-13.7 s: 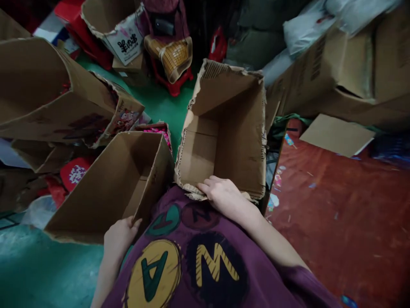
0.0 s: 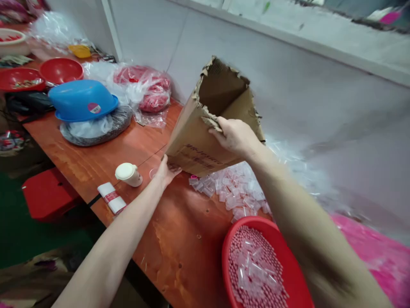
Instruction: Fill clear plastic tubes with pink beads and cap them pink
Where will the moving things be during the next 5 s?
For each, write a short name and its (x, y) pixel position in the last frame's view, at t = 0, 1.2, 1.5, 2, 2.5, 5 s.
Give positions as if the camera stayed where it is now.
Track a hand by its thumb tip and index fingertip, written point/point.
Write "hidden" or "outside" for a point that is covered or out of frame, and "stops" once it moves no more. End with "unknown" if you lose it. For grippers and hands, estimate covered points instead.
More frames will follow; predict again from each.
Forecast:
empty printed cardboard box with torn edges: (215, 120) (163, 165) stops
left hand: (166, 154)/(172, 158) outside outside outside outside unknown

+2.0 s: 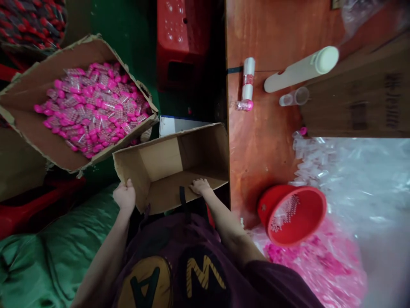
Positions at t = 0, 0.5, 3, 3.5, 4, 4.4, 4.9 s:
empty cardboard box with smooth edges: (173, 169) (182, 171) (157, 154) (165, 154) (173, 155) (179, 154) (187, 160)
cardboard box of pink-capped tubes: (82, 104) (82, 104) hidden (74, 95) (66, 96) (71, 104) (71, 104)
left hand: (130, 180)/(131, 187) (139, 182)/(138, 184) unknown
right hand: (189, 185)/(193, 184) (190, 183)/(191, 182) (136, 191)/(140, 193) unknown

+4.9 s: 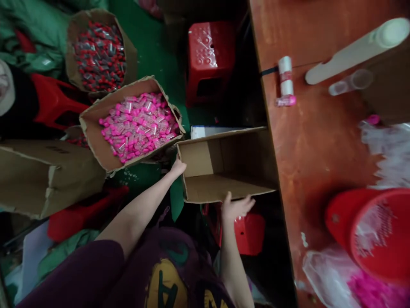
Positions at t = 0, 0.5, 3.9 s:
empty cardboard box with smooth edges: (225, 165) (231, 161) (200, 160)
cardboard box of pink-capped tubes: (133, 125) (133, 125) (122, 117)
left hand: (188, 165)/(182, 154) (190, 155)/(184, 147) (120, 161)/(108, 164)
right hand: (229, 189)/(246, 193) (234, 187)/(237, 187) (176, 130)/(182, 129)

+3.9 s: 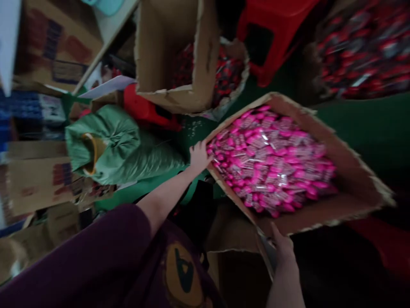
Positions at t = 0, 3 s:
empty cardboard box with smooth edges: (237, 265) (262, 280)
cardboard box of pink-capped tubes: (288, 164) (272, 173)
right hand: (273, 222)/(276, 226) (230, 290)/(231, 286)

